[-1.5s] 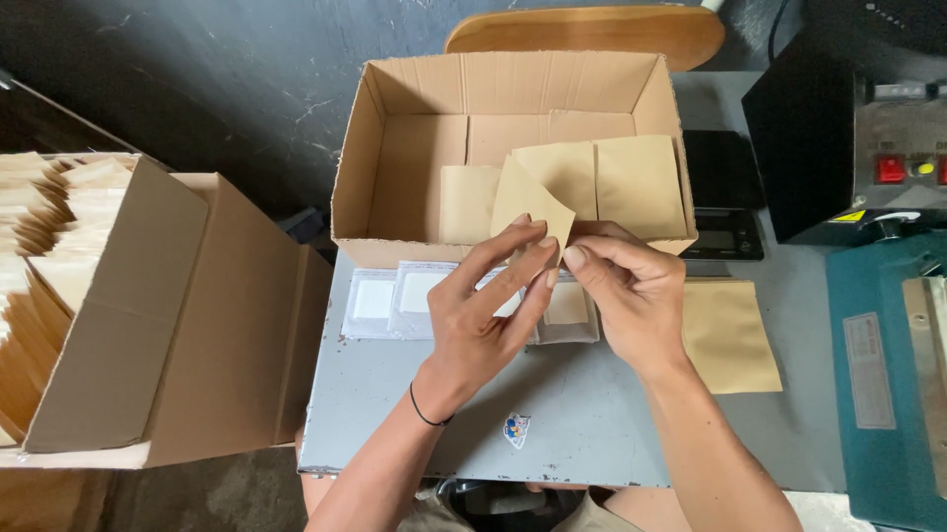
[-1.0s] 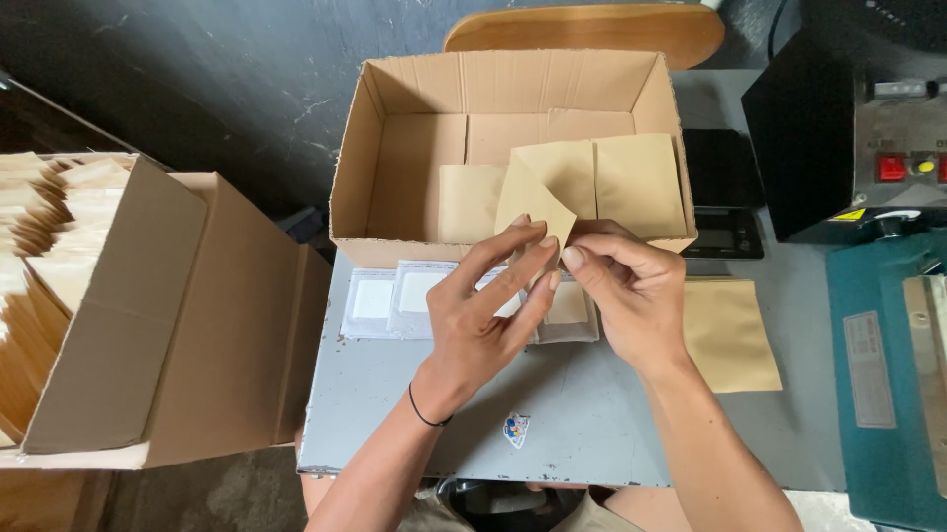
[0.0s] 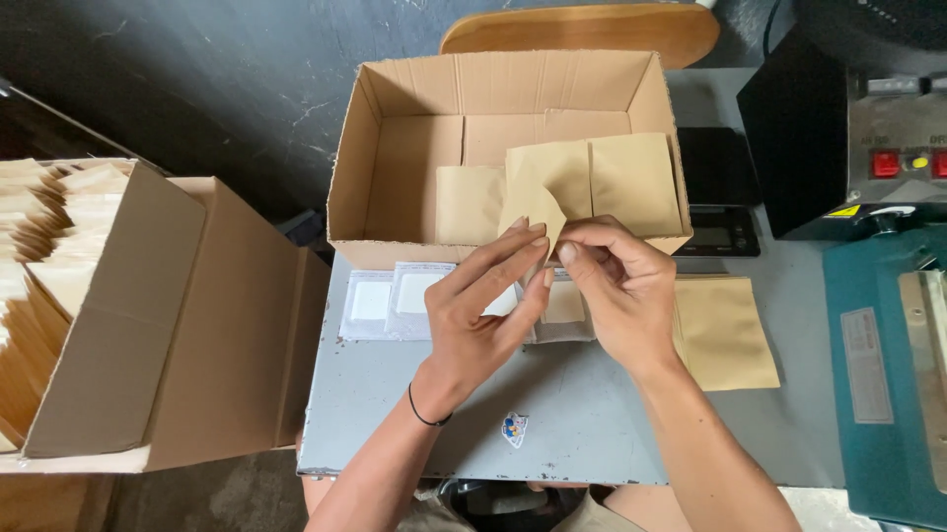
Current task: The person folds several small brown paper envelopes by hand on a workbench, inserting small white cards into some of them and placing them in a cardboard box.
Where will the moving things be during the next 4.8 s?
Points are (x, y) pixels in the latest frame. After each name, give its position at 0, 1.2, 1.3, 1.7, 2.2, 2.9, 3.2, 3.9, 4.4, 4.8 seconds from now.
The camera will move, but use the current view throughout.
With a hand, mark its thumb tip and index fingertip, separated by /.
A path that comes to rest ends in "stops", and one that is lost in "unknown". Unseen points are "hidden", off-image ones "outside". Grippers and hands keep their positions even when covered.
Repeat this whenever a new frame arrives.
small brown paper envelope: (534, 211) (523, 233) (523, 233) (523, 232) (522, 220) (527, 197) (536, 184) (538, 210) (549, 205) (518, 214)
left hand: (549, 272)/(552, 244) (529, 263)/(532, 253) (527, 263)/(530, 254) (524, 261)/(531, 251) (526, 260)/(529, 254) (507, 254)/(489, 243) (495, 241)/(489, 252) (499, 249)/(486, 228) (470, 229)/(483, 225) (536, 267)/(538, 254)
right hand: (566, 247)/(557, 240) (542, 262)/(536, 245) (541, 262)/(535, 245) (540, 262)/(535, 246) (540, 264)/(535, 248) (519, 266)/(513, 272) (526, 257)/(517, 259) (603, 242)/(605, 237) (607, 214)/(605, 230) (574, 232)/(574, 253)

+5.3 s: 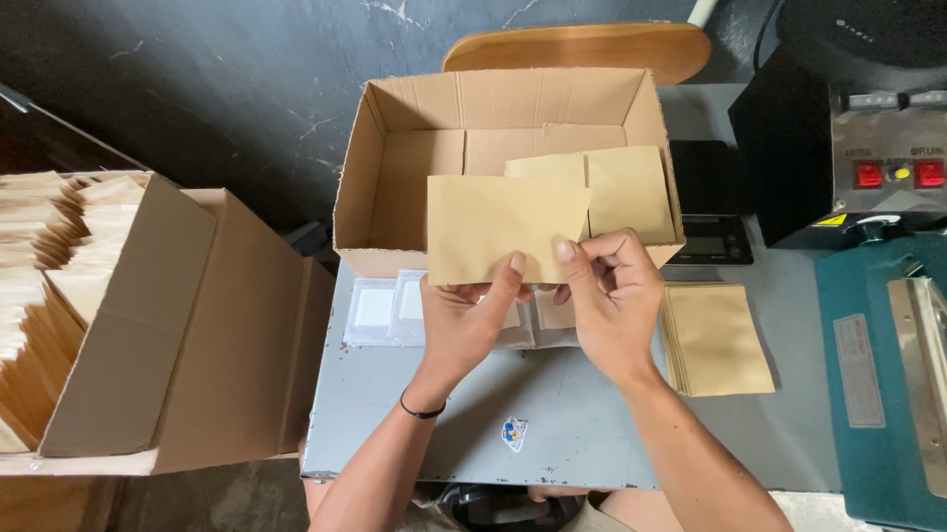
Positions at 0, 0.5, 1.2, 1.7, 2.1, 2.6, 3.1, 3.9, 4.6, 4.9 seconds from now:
small brown paper envelope: (505, 231) (481, 222) (562, 222) (566, 225) (569, 225) (568, 226) (569, 227) (566, 227) (529, 217) (524, 239)
left hand: (520, 266)/(517, 246) (489, 269)/(494, 263) (543, 280)/(545, 248) (556, 291)/(551, 254) (550, 288)/(548, 255) (549, 289)/(547, 256) (545, 285)/(545, 257) (543, 285)/(547, 261) (525, 271)/(533, 268) (530, 270)/(532, 259)
right hand: (567, 244)/(573, 264) (582, 243)/(573, 234) (557, 259)/(557, 263) (556, 270)/(561, 260) (556, 264)/(561, 262) (558, 264)/(561, 255) (558, 261)/(560, 254) (556, 261)/(559, 254) (540, 263)/(536, 252) (548, 261)/(543, 246)

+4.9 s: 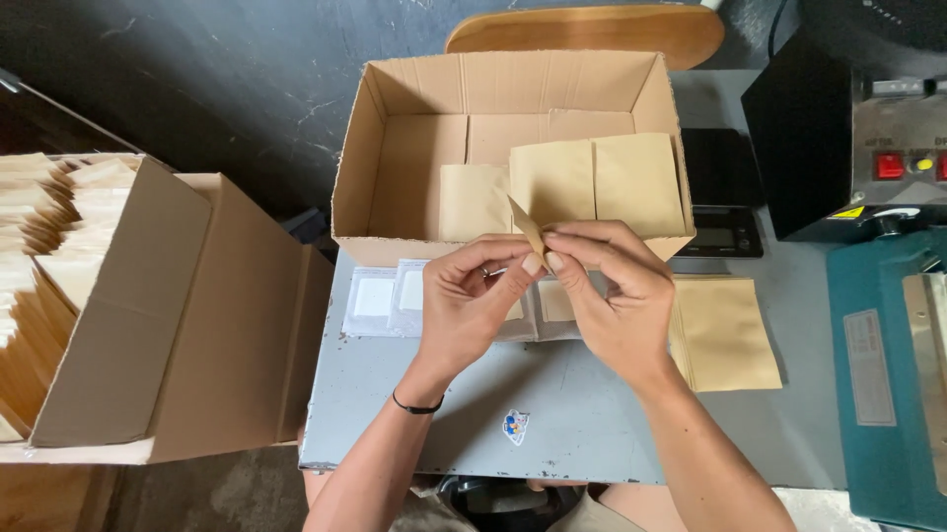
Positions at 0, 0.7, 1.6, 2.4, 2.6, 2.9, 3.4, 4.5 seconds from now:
small brown paper envelope: (528, 229) (514, 223) (514, 223) (557, 228) stops
left hand: (534, 261)/(537, 250) (533, 259)/(539, 262) (532, 257)/(541, 261) (539, 263)/(552, 237) (541, 268)/(554, 237) stops
right hand: (554, 253)/(549, 236) (551, 254)/(552, 242) (549, 256)/(550, 243) (550, 252)/(544, 253) (557, 247)/(550, 250) (556, 249)/(555, 253) stops

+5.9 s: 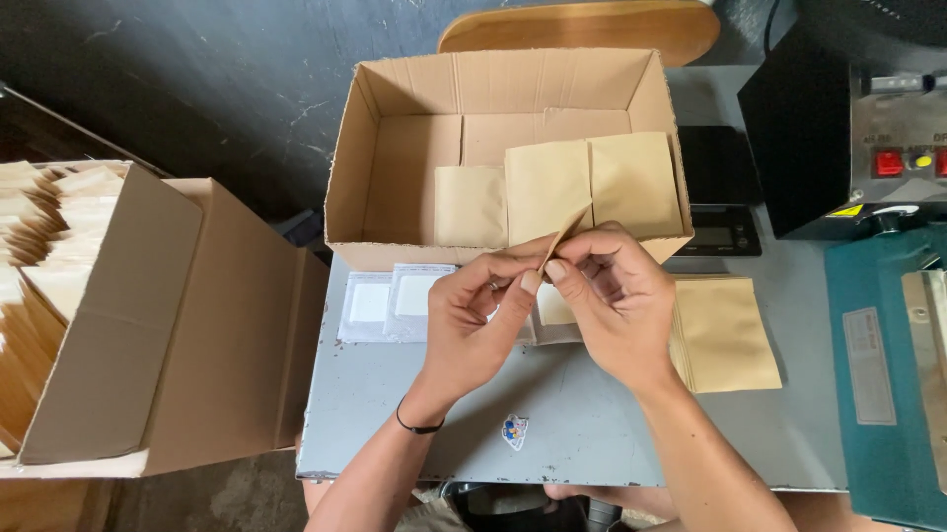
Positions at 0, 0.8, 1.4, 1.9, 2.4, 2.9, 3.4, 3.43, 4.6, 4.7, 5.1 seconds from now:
small brown paper envelope: (558, 239) (549, 219) (536, 220) (532, 221) (534, 222) (501, 206) (534, 193) (535, 189) (511, 93) (514, 98) (533, 127)
left hand: (535, 276)/(547, 264) (530, 275)/(535, 265) (526, 269)/(535, 269) (526, 273)/(532, 268) (529, 271)/(538, 266) (526, 271)/(538, 244) (505, 183)/(513, 175) (505, 184)/(511, 175) (534, 107)/(541, 116) (542, 112)/(543, 121) (552, 125)/(548, 127)
right hand: (556, 263)/(562, 258) (545, 269)/(544, 254) (545, 266)/(540, 253) (541, 264)/(535, 256) (542, 263)/(540, 251) (562, 260)/(558, 253) (572, 162)/(575, 170) (568, 158)/(572, 168) (551, 127)/(544, 96) (563, 128)/(555, 107) (565, 131)/(552, 116)

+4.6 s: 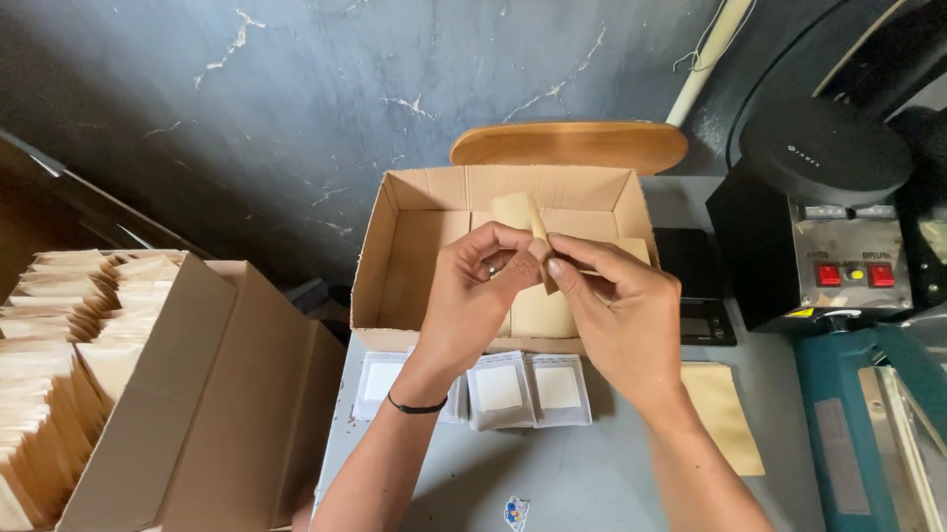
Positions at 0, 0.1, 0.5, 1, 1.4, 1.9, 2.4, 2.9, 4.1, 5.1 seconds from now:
small brown paper envelope: (527, 236) (529, 240) (544, 264) (534, 262) (536, 261) (538, 264) (538, 266) (538, 268) (553, 259) (554, 260)
left hand: (544, 248)/(549, 253) (551, 254)/(551, 257) (559, 267)/(555, 265) (559, 272)/(554, 263) (559, 277)/(555, 271) (556, 284)/(553, 276) (557, 286)/(557, 276) (556, 289)/(558, 256) (557, 262)/(562, 258) (558, 265)/(559, 265)
right hand: (557, 261)/(552, 240) (566, 261)/(560, 245) (568, 267)/(558, 255) (567, 269)/(557, 264) (573, 279)/(564, 275) (572, 280)/(562, 278) (570, 271)/(560, 278) (574, 269)/(561, 266) (579, 260)/(569, 246) (571, 262)/(561, 249)

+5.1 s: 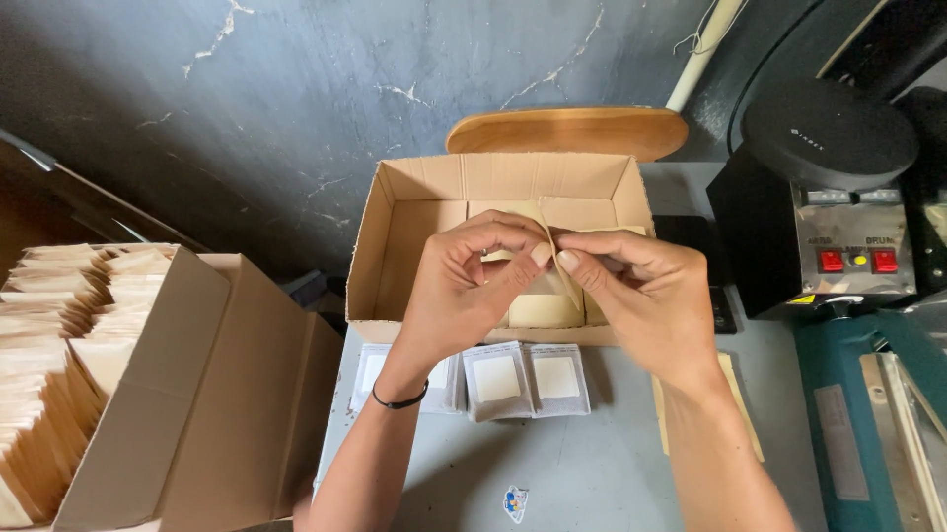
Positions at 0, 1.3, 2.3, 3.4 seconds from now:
small brown paper envelope: (547, 250) (537, 229) (548, 226) (556, 226)
left hand: (551, 255)/(553, 255) (566, 254)/(581, 225) (562, 265)/(580, 220) (563, 262)/(588, 223)
right hand: (566, 251)/(555, 239) (571, 244)/(563, 245) (578, 261)/(573, 256) (584, 258)/(601, 246)

